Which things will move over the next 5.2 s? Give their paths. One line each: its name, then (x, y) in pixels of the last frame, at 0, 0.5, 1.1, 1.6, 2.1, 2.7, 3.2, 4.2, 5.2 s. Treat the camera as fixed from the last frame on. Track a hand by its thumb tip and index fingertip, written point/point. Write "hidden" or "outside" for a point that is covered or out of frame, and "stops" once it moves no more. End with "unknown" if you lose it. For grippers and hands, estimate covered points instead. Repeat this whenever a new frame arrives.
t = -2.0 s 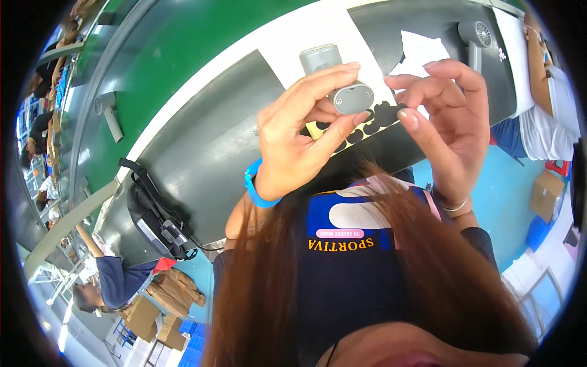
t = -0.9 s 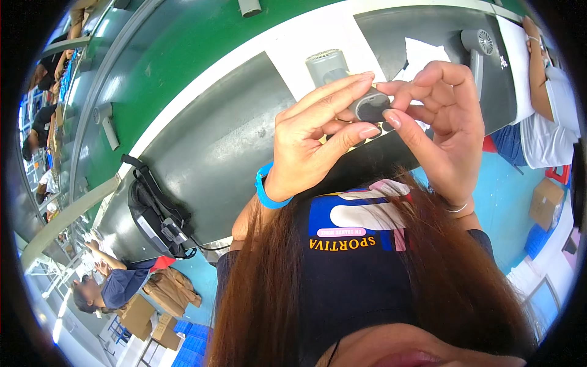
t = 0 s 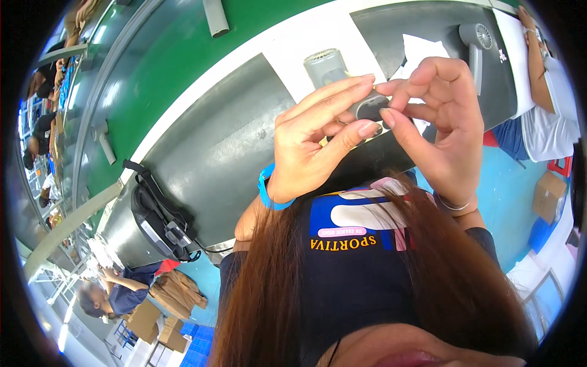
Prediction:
gray handheld fan: (334, 76) (333, 77) (332, 78) (335, 78) (333, 75) (332, 9) (161, 58) stops
gray handheld fan: hidden hidden hidden hidden outside outside outside (321, 60) (345, 75)
black oval adhesive pad: (371, 110) (378, 113) (379, 114) (382, 116) (353, 107) (343, 38) hidden hidden hidden
left hand: (370, 127)/(370, 83) (364, 122)/(373, 89) (366, 119)/(373, 92) (373, 118)/(378, 94) (320, 97)/(347, 85) (349, 40)/(341, 19) outside (334, 76)/(303, 44) (369, 125)/(374, 87)
right hand: (391, 114)/(412, 76) (393, 114)/(413, 80) (397, 121)/(417, 89) (401, 114)/(423, 82) (511, 349)/(513, 347) unknown

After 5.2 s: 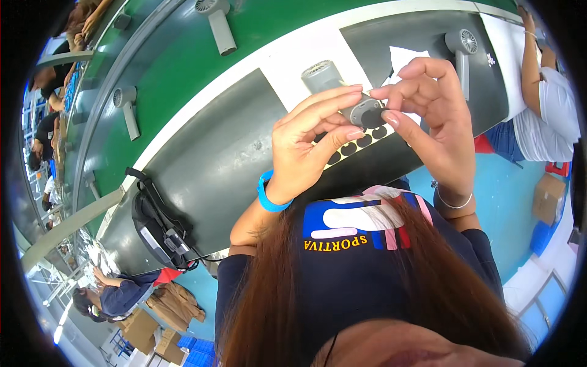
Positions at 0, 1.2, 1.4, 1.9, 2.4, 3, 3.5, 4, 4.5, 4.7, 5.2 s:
gray handheld fan: (217, 23) (217, 23) (217, 23) (217, 23) (217, 23) (217, 23) (217, 23) (217, 23) (217, 23) (99, 135) (157, 169)
gray handheld fan: (332, 86) (334, 86) (333, 86) (333, 85) (332, 84) (257, 44) (255, 92) (200, 122) (141, 37) (165, 25) (142, 66)
black oval adhesive pad: (372, 117) (371, 118) (370, 119) (370, 118) (370, 119) hidden hidden (231, 98) hidden hidden hidden
left hand: (355, 131)/(357, 95) (361, 132)/(366, 99) (360, 133)/(366, 100) (361, 131)/(365, 101) (362, 130)/(365, 102) (181, 66)/(174, 62) (242, 90)/(233, 75) (233, 109)/(217, 95) (157, 107)/(136, 106) (143, 119)/(131, 120) (191, 179)/(174, 185)
right hand: (390, 117)/(401, 74) (386, 117)/(402, 80) (385, 117)/(400, 81) (388, 119)/(400, 80) (388, 116)/(397, 81) (357, 60)/(358, 38) (309, 86)/(306, 65) (238, 115)/(218, 94) (200, 32)/(188, 32) (209, 39)/(201, 40) (312, 34)/(298, 22)

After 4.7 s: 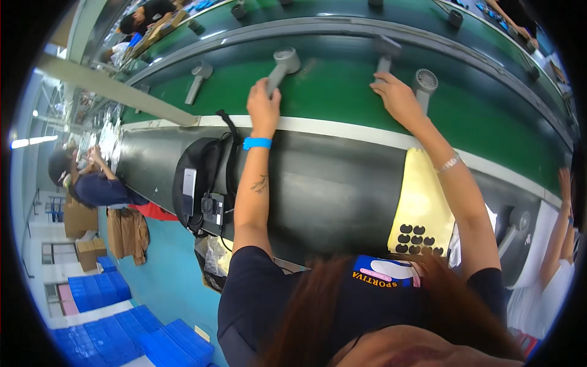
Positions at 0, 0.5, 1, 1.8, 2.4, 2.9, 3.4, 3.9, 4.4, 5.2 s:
gray handheld fan: (280, 71) (291, 148) (313, 175) stops
gray handheld fan: (385, 57) (392, 87) stops
gray handheld fan: (424, 89) (424, 89) (424, 89) (442, 207) (461, 214) (472, 216) (483, 223) (494, 231) (496, 231) (461, 88)
black oval adhesive pad: hidden hidden hidden (424, 237) (458, 237) (459, 236) (459, 236) (457, 240) (448, 227) hidden
left hand: (277, 90)/(267, 79) (289, 176)/(272, 168) (389, 135)/(386, 106) (434, 215)/(439, 194) (443, 239)/(456, 217) (444, 239)/(457, 220) (444, 240)/(457, 221) (445, 243)/(456, 226) (437, 230)/(450, 214) (388, 178)/(382, 185)
right hand: (381, 89)/(374, 83) (453, 157)/(451, 142) (477, 234)/(478, 226) (433, 240)/(436, 237) (463, 241)/(483, 224) (465, 238)/(482, 225) (465, 239)/(482, 226) (468, 242)/(488, 224) (459, 229)/(473, 203) (450, 108)/(444, 89)

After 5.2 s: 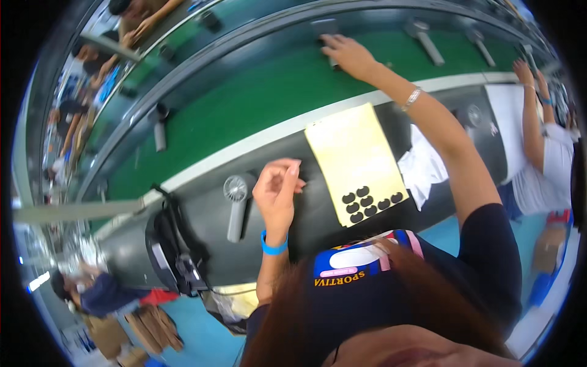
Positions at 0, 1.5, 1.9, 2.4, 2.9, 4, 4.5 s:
gray handheld fan: (327, 39) (306, 44) stops
gray handheld fan: (425, 41) (425, 41) (425, 41) (396, 37) (447, 153) (404, 132) (363, 123)
black oval adhesive pad: hidden (364, 188) (386, 138) (398, 29) hidden hidden (384, 164)
right hand: (340, 61)/(323, 48) (372, 188)/(374, 181) (398, 135)/(400, 130) (400, 59)/(409, 36) (401, 179)/(435, 122) unknown

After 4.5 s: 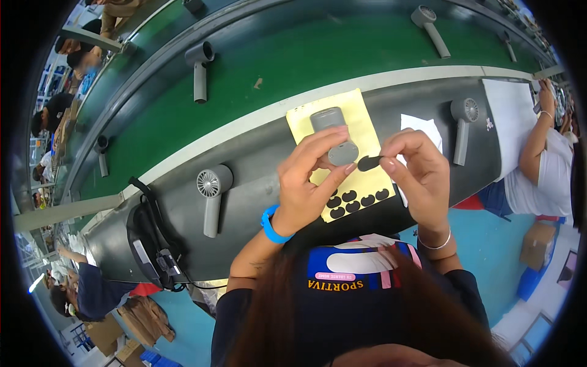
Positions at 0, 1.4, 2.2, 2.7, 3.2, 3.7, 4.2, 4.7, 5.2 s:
gray handheld fan: (333, 131) (341, 125) (357, 123) (351, 131) (292, 104) (292, 32) (219, 61) stops
black oval adhesive pad: (369, 163) (365, 165) (368, 165) (359, 168) (294, 156) hidden hidden hidden hidden
black oval adhesive pad: hidden hidden hidden hidden (329, 193) (329, 193) (329, 193) (329, 192) (326, 140)
left hand: (347, 168)/(342, 132) (359, 181)/(366, 143) (359, 172)/(369, 147) (352, 174)/(362, 151) (305, 157)/(292, 144) (320, 152)/(319, 129) (322, 149)/(315, 131) (323, 147)/(314, 129) (321, 152)/(313, 133)
right hand: (386, 162)/(389, 150) (382, 163)/(406, 140) (384, 167)/(406, 142) (388, 161)/(399, 134) (320, 134)/(292, 121) (323, 60)/(304, 48) (341, 189)/(341, 184) (340, 186)/(340, 181) (344, 130)/(343, 128)

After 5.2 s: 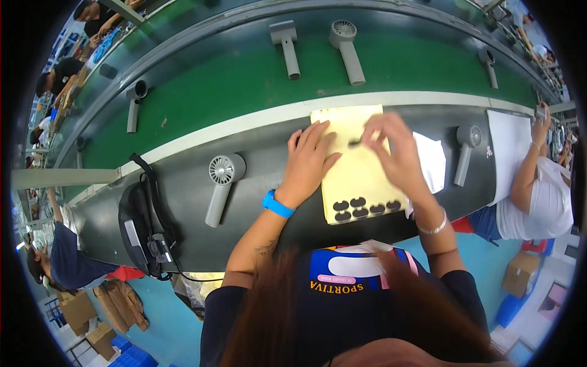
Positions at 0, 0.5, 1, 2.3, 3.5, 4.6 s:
gray handheld fan: (347, 49) (343, 48) (388, 134) (380, 132) (383, 130) (388, 132)
black oval adhesive pad: (354, 143) (380, 39) hidden (402, 159) (399, 163) (398, 167)
left hand: (337, 156)/(332, 137) (338, 158)/(334, 138) (352, 161)/(355, 126) (381, 175)/(383, 144) (384, 184)/(388, 153) (382, 184)/(388, 161)
right hand: (367, 138)/(367, 135) (368, 67)/(384, 46) (387, 157)/(425, 125) (407, 166)/(422, 148) (402, 171)/(420, 157) (399, 174)/(422, 162)

